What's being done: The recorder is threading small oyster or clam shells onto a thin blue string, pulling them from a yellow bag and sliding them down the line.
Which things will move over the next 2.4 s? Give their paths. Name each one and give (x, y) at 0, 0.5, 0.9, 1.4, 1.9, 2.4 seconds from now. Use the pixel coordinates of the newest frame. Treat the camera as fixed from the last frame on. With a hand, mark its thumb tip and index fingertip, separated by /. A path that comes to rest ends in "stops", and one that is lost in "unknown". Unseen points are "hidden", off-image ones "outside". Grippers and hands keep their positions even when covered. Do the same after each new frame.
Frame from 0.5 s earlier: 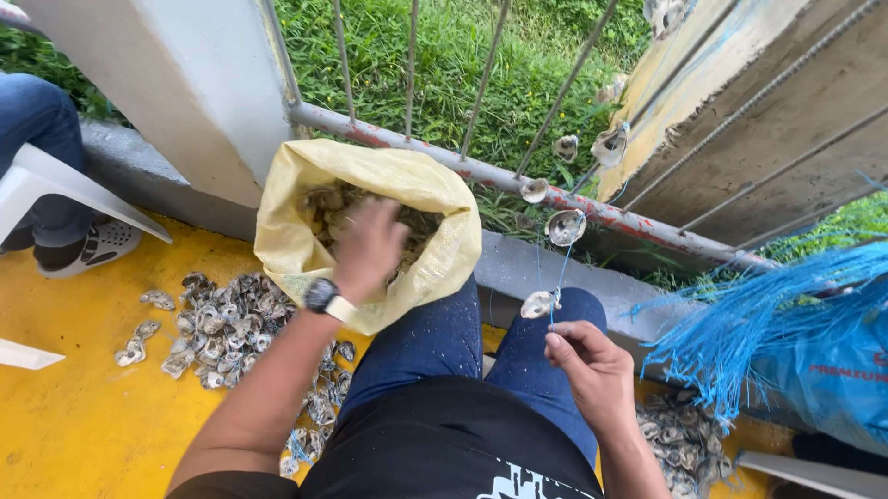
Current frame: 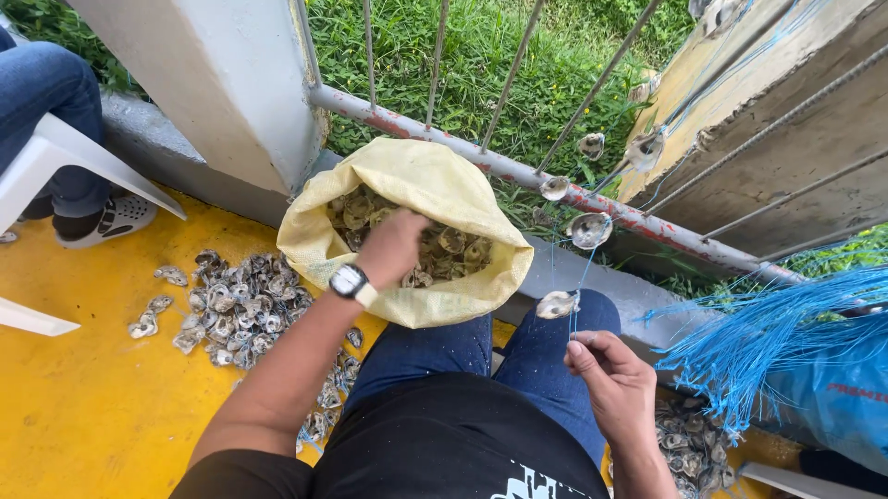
blue string threaded with shells: (590, 230) (572, 219) (598, 230) (581, 225) (596, 228) (599, 229)
left hand: (423, 237)/(434, 231) (449, 211)/(451, 191) (458, 214)/(459, 192) (440, 233)/(437, 209) (451, 194)/(444, 171) (430, 253)/(433, 244)
right hand: (573, 347)/(570, 337) (568, 343)/(566, 336) (561, 342)/(559, 335) (563, 345)/(560, 338) (567, 345)/(565, 338) (555, 350)/(552, 342)

